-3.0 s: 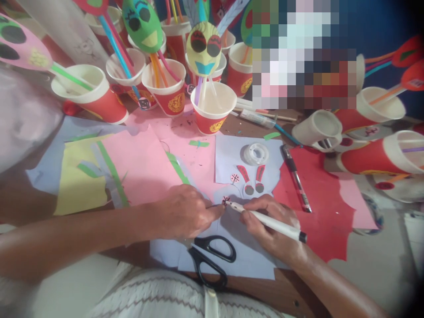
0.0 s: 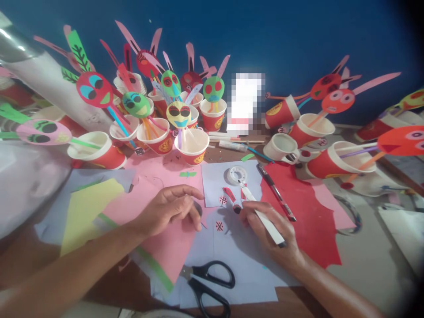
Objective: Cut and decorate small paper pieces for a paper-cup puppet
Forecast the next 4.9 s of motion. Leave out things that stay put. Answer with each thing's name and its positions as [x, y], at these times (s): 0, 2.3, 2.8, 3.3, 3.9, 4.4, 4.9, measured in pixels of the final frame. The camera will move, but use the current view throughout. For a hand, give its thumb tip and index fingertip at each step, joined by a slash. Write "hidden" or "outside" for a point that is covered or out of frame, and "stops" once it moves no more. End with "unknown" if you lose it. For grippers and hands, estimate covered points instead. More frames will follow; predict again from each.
white marker pen: [264, 219] [268, 216] [268, 213] [284, 214] [282, 209] [277, 225] [275, 232]
black marker cap: hidden hidden hidden [196, 219] [215, 218] [229, 237] [234, 247]
pink paper sheet with green edges: [151, 225] [160, 216] stops
right hand: [251, 220]/[244, 208] [250, 217]/[252, 210] [251, 216]/[250, 207] [281, 210]/[262, 201] [298, 201]/[278, 208] [285, 213]/[278, 223] [272, 220]/[272, 230]

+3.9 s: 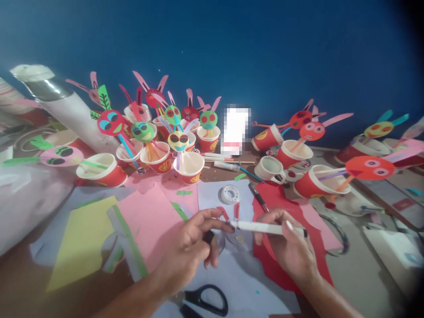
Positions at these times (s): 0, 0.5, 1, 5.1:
white marker pen: [268, 228] [264, 243] [263, 250] [253, 212]
black marker cap: [208, 237] [222, 259] [225, 269] [248, 194]
left hand: [214, 250]/[223, 217] [219, 269]/[236, 221] [224, 280]/[236, 235] unknown
right hand: [281, 220]/[265, 226] [270, 232]/[266, 242] [260, 238]/[261, 249] [237, 274]/[238, 263]

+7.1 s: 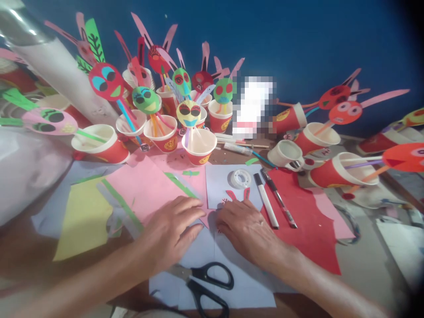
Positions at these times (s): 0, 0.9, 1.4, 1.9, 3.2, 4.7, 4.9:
small patterned paper circle: hidden [219, 213] [219, 224] [219, 211] [207, 209] [201, 195] [199, 198]
left hand: [198, 221]/[209, 217] [219, 210]/[214, 217] [215, 222]/[212, 226] [218, 210]/[212, 225] [207, 204]/[203, 211] [200, 194]/[195, 195] [199, 194]/[195, 197]
right hand: [226, 221]/[223, 227] [222, 202]/[225, 212] [219, 214]/[226, 226] [221, 204]/[227, 217] [279, 192]/[273, 195] [247, 226]/[242, 230] [197, 284]/[208, 273]

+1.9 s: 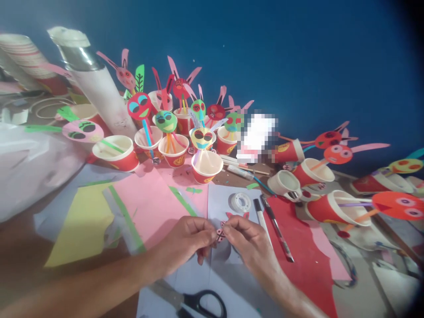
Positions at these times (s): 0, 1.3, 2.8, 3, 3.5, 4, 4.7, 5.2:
black-handled scissors: [187, 305] [187, 305] [187, 305] [184, 305] [221, 283] [257, 260] [245, 273] [240, 276]
small patterned paper circle: [220, 234] [208, 230] [204, 214] [202, 218] [192, 210] [207, 237] [218, 244] [222, 248]
left hand: [220, 233]/[213, 248] [210, 225]/[206, 232] [205, 214]/[200, 215] [204, 214]/[199, 216] [190, 206]/[185, 209] [209, 233]/[204, 244] [214, 237]/[211, 247] [219, 245]/[215, 252]
right hand: [223, 227]/[228, 241] [278, 221]/[272, 224] [245, 253]/[240, 257] [191, 313]/[202, 302] unknown

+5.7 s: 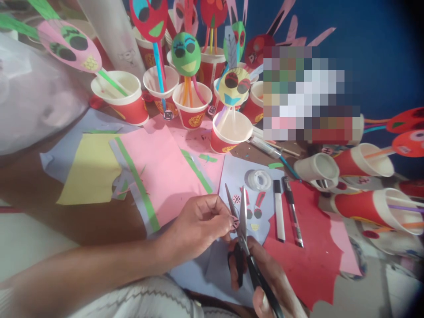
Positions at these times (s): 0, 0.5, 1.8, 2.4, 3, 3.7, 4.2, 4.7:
black-handled scissors: [244, 247] [244, 247] [245, 248] [245, 248] [245, 252] [253, 249] [259, 248] [286, 263]
small patterned paper circle: [235, 223] [234, 223] [232, 219] [229, 218] [228, 220] [223, 213] [202, 183] [206, 199]
left hand: [235, 221]/[228, 227] [232, 220]/[229, 227] [238, 222]/[230, 226] [235, 223]/[229, 228] [233, 226]/[227, 229] [222, 213]/[237, 207] [202, 181]/[210, 171] [214, 195]/[223, 186]
right hand: [259, 291]/[245, 240] [261, 296]/[229, 251] [255, 292]/[231, 254] [256, 291]/[231, 258] [252, 289]/[232, 258] unknown

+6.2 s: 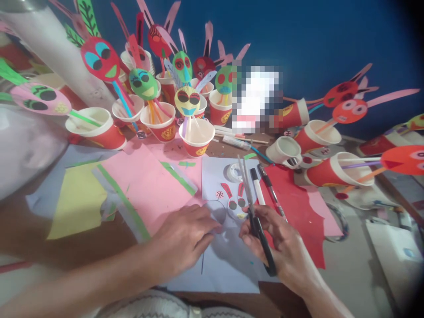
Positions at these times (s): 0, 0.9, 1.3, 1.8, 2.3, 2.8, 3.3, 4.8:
black-handled scissors: [254, 221] [254, 289] [224, 270] [226, 267] [226, 267] [226, 267] [226, 267] [214, 264]
small patterned paper circle: hidden hidden hidden [222, 221] [231, 225] [227, 221] [225, 222] [206, 196]
left hand: [215, 231]/[220, 232] [211, 225]/[213, 232] [212, 214]/[220, 217] [210, 226]/[224, 235] [210, 220]/[227, 225] [225, 228]/[220, 229] [225, 226]/[221, 229] [205, 194]/[201, 206]
right hand: [243, 234]/[246, 214] [284, 315]/[256, 280] [246, 283]/[227, 260] [238, 229]/[232, 235] [235, 220]/[238, 229] [232, 218]/[236, 229] [228, 220]/[234, 231] [231, 265]/[226, 253]

